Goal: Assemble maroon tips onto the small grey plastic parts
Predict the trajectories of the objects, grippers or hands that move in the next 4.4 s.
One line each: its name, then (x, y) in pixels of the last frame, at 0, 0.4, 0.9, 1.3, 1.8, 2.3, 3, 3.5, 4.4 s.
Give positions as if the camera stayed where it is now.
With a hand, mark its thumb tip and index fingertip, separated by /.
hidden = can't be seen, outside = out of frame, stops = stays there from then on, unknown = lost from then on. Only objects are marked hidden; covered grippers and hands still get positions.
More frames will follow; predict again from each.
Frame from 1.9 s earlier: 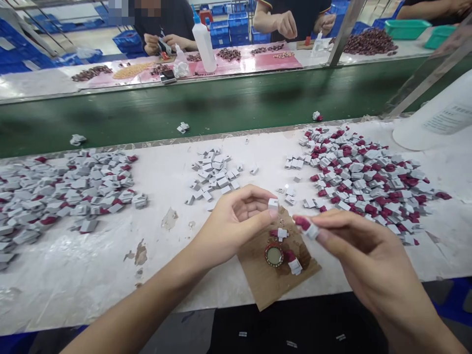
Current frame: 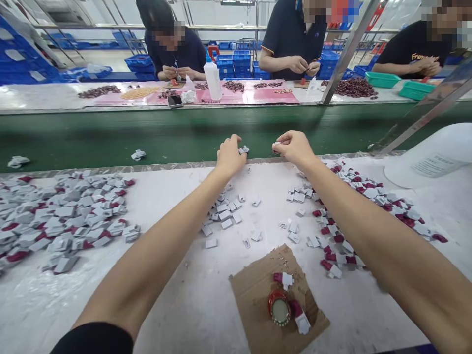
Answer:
grey part with maroon tip: (243, 149) (128, 174) stops
grey part with maroon tip: (277, 147) (295, 204) (321, 308) (313, 326) (298, 330) (311, 328) (332, 273) (302, 240) (238, 154)
grey part with maroon tip: hidden (366, 167) (366, 167) (366, 167) (366, 167) (366, 167) (366, 167) (366, 167) (299, 192)
small grey plastic cap: hidden hidden hidden hidden (254, 236) (267, 238) (304, 252) (288, 230) hidden
left hand: (245, 156)/(247, 146) (290, 204)/(294, 202) (236, 237)/(247, 228) (237, 222)/(240, 222) (258, 239)/(257, 232) (275, 246)/(268, 236) (316, 260)/(315, 251) (302, 240)/(298, 234) (233, 191)/(234, 187)
right hand: (268, 142)/(272, 140) (290, 211)/(294, 194) (327, 307)/(325, 304) (317, 315)/(313, 311) (306, 326)/(299, 333) (312, 314)/(311, 321) (333, 260)/(331, 256) (301, 238)/(301, 236) (295, 196)/(296, 186)

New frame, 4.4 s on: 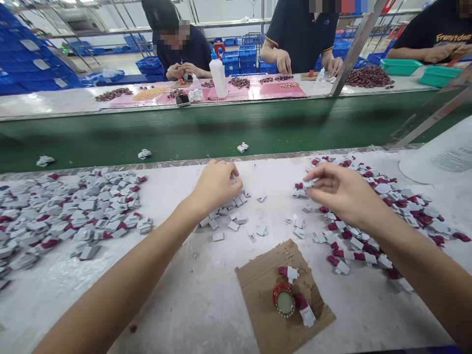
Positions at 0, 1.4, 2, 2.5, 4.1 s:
grey part with maroon tip: (304, 185) (339, 302) (307, 345) (331, 307) (252, 142)
grey part with maroon tip: hidden (374, 164) (374, 164) (374, 164) (301, 143)
small grey plastic cap: hidden (259, 248) (275, 255) (292, 254) hidden
left hand: (239, 184)/(239, 181) (268, 255)/(262, 244) (284, 261)/(281, 252) (308, 268)/(298, 251) (261, 144)/(254, 139)
right hand: (300, 189)/(302, 179) (345, 294)/(339, 294) (310, 316)/(300, 323) (336, 277)/(338, 272) (293, 137)/(296, 137)

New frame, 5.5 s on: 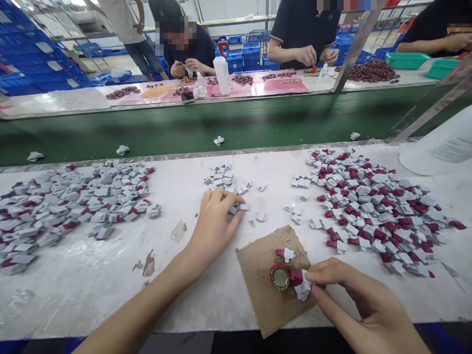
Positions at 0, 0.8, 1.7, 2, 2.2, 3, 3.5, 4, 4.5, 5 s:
grey part with maroon tip: (301, 282) (289, 274) (316, 247) (321, 240) (320, 240) (288, 219) (258, 166) (241, 139) (225, 144) (225, 144)
grey part with maroon tip: (355, 136) (355, 136) (355, 136) (355, 136) (355, 136) (355, 136) (355, 136) (268, 136) (308, 202) (326, 241)
small grey plastic cap: hidden (238, 222) (277, 231) (302, 231) (302, 231) (294, 224) hidden hidden hidden hidden
left hand: (237, 208)/(242, 206) (237, 225)/(242, 225) (283, 240)/(284, 229) (311, 242)/(308, 230) (312, 243)/(310, 232) (303, 235)/(300, 224) (267, 172)/(269, 170) (243, 146)/(243, 139) (247, 179)/(250, 179) (249, 232)/(262, 231)
right hand: (311, 281)/(305, 280) (299, 280)/(293, 288) (327, 245)/(327, 242) (330, 238)/(332, 235) (328, 236)/(326, 235) (310, 231)/(314, 230) (283, 173)/(280, 165) (266, 136)/(265, 137) (309, 207)/(312, 194) (331, 247)/(324, 239)

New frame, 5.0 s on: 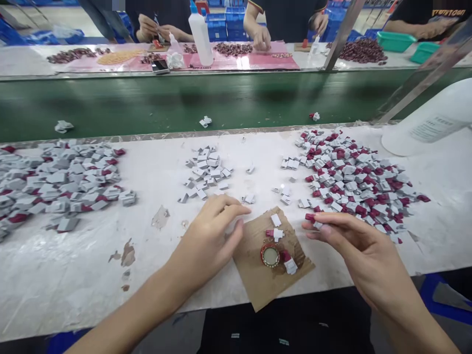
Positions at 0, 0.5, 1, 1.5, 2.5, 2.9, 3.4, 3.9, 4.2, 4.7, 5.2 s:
grey part with maroon tip: (313, 219) (314, 238) (286, 264) (276, 260) (302, 217) (288, 214) (213, 118) (206, 118) (202, 118) stops
grey part with maroon tip: (315, 116) (315, 116) (315, 116) (315, 116) (315, 116) (315, 116) (232, 119) (250, 128) (293, 210) (279, 261) (278, 258)
small grey plastic cap: (276, 219) (276, 216) (248, 223) (252, 217) (287, 207) (283, 209) hidden hidden hidden hidden hidden
small grey plastic cap: hidden hidden hidden hidden hidden hidden hidden hidden hidden (249, 203) (253, 219)
left hand: (237, 215)/(250, 213) (277, 219)/(282, 222) (251, 222)/(261, 222) (259, 220)/(260, 217) (295, 216)/(295, 207) (291, 217)/(292, 212) (218, 130)/(215, 126) unknown
right hand: (318, 224)/(312, 217) (321, 245)/(315, 239) (297, 265)/(292, 263) (291, 265)/(282, 267) (310, 210)/(311, 205) (295, 215)/(296, 208) (239, 124)/(236, 117) (247, 134)/(249, 132) (299, 213)/(296, 213) (291, 267)/(278, 268) (290, 264)/(278, 265)

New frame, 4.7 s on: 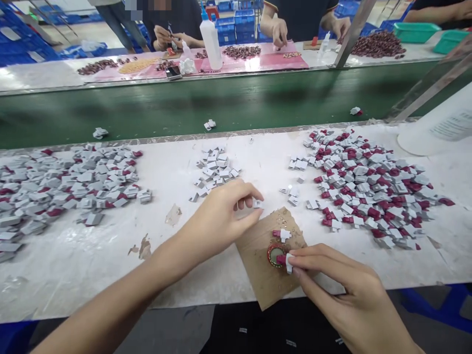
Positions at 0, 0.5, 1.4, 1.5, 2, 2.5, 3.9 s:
grey part with maroon tip: (285, 261) (285, 258) (308, 224) (304, 225) (290, 153) (243, 119) (177, 135)
grey part with maroon tip: (356, 111) (356, 111) (356, 111) (356, 111) (356, 111) (293, 115) (305, 242)
small grey plastic cap: (257, 204) (260, 219) (294, 218) (292, 220) (283, 159) hidden hidden
left hand: (260, 210)/(264, 208) (265, 226)/(267, 218) (306, 229)/(305, 222) (306, 231)/(304, 224) (289, 165)/(288, 159) (242, 121)/(239, 119) (292, 234)/(295, 232)
right hand: (298, 268)/(285, 268) (297, 265)/(285, 265) (312, 226)/(312, 218) (308, 227)/(308, 220) (302, 153)/(298, 140) (287, 108)/(291, 105) (311, 249)/(310, 241)

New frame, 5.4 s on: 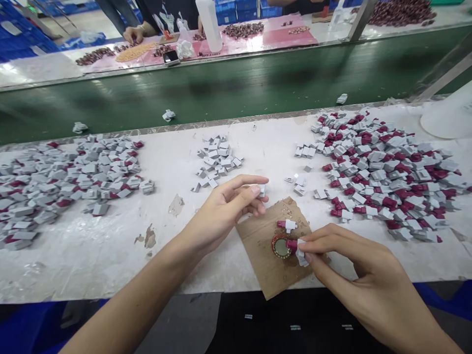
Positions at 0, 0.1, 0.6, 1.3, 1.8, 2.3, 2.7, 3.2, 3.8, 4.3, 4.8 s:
grey part with maroon tip: (297, 248) (297, 249) (298, 238) (312, 197) (290, 156) (247, 101) (192, 105) stops
grey part with maroon tip: (342, 99) (342, 99) (342, 99) (342, 99) (342, 99) (274, 101) (271, 148) (297, 228) (292, 261) (294, 254) (315, 230)
small grey plastic cap: (261, 191) (264, 192) (271, 188) (297, 192) (284, 158) hidden hidden hidden hidden hidden hidden
small grey plastic cap: hidden hidden hidden hidden hidden hidden hidden hidden hidden (260, 198) (269, 186)
left hand: (267, 191)/(270, 185) (271, 197)/(272, 187) (280, 197)/(276, 189) (308, 202)/(309, 196) (286, 159)/(288, 159) (248, 109)/(246, 104) (293, 164)/(283, 158) (244, 186)/(246, 174) (229, 163)/(227, 162) (269, 202)/(272, 194) (282, 197)/(274, 190)
right hand: (307, 254)/(299, 257) (306, 254)/(299, 257) (311, 241)/(308, 242) (320, 202)/(321, 195) (297, 154)/(293, 149) (269, 104)/(270, 100) (282, 172)/(281, 158) (305, 236)/(303, 232) (304, 262)/(296, 263) (304, 258)/(292, 262) (317, 235)/(314, 232)

